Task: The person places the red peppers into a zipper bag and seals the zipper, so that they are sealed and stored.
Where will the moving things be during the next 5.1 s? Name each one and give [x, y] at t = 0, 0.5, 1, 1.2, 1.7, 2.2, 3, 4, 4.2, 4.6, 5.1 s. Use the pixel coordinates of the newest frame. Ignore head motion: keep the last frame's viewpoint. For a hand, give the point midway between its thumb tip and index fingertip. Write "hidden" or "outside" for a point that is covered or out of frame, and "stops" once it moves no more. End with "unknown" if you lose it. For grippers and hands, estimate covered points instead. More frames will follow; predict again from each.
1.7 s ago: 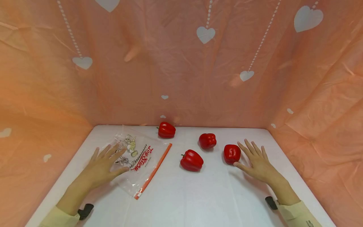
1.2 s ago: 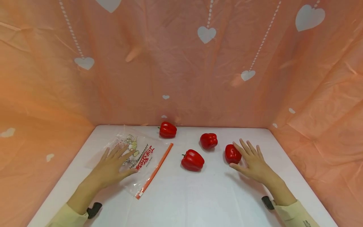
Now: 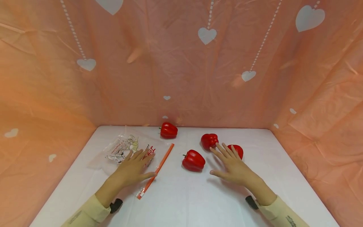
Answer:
clear printed zipper bag with orange zip: [135, 158] [135, 158] [135, 158] [135, 158] [135, 157] [135, 157] [136, 155] [139, 153] [141, 151] stops
red bell pepper: [194, 161] [194, 161] [194, 161] [194, 161] [194, 161] [192, 161] [186, 159] [178, 153] [178, 152] [178, 152] [175, 155]
left hand: [153, 164] [156, 167] [156, 168] [156, 168] [154, 170] [153, 172] [154, 165] [157, 157] [159, 157] [158, 156] [157, 153]
right hand: [209, 161] [202, 164] [199, 162] [199, 163] [198, 165] [195, 164] [189, 162] [182, 157] [181, 155] [181, 156] [179, 159]

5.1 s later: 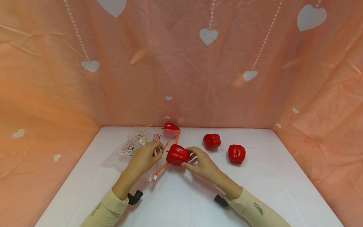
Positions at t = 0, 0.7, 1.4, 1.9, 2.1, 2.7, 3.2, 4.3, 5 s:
red bell pepper: [178, 155] [173, 157] [165, 157] [162, 154] [161, 154] [157, 157] stops
right hand: [182, 158] [178, 159] [170, 157] [166, 156] [166, 155] [167, 156] [179, 154] [205, 142] [211, 141]

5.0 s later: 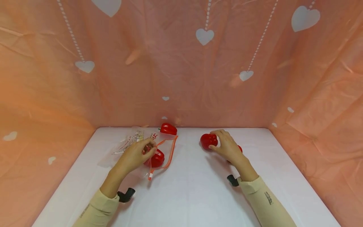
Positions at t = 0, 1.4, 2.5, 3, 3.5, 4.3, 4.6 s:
red bell pepper: [208, 141] [207, 141] [190, 149] [182, 154] [175, 158] [167, 158] [163, 157]
right hand: [208, 141] [208, 141] [194, 149] [186, 155] [179, 159] [173, 160] [170, 160]

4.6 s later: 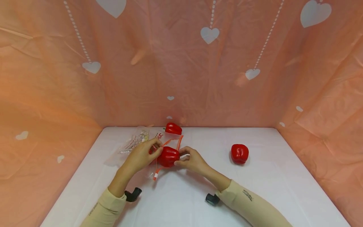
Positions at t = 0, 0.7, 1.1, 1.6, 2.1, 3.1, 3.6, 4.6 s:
red bell pepper: [155, 156] [146, 152] [140, 150] stops
red bell pepper: [168, 156] [163, 157] [161, 155] [154, 159] stops
right hand: [175, 159] [167, 159] [165, 157] [161, 162] [167, 160] [188, 158] [202, 156] [230, 152]

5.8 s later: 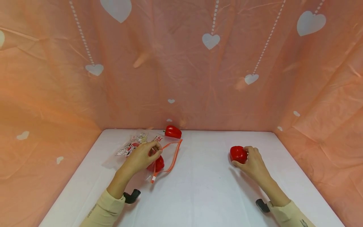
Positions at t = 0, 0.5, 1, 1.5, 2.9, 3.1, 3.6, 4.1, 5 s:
red bell pepper: [238, 154] [237, 153] [234, 153] [229, 153] [201, 152] [197, 154] [187, 156] [181, 156] [171, 156]
right hand: [237, 157] [237, 155] [236, 155] [231, 155] [204, 154] [200, 155] [191, 157] [184, 158] [175, 158]

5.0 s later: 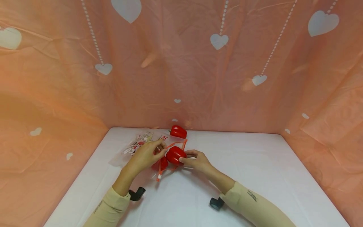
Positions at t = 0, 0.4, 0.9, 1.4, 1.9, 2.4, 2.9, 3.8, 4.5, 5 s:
red bell pepper: [176, 156] [175, 154] [173, 152] [172, 152] [169, 151] [161, 143] stops
right hand: [180, 157] [178, 156] [176, 154] [174, 153] [173, 153] [171, 156] [174, 155] [187, 149] [188, 143] [186, 137]

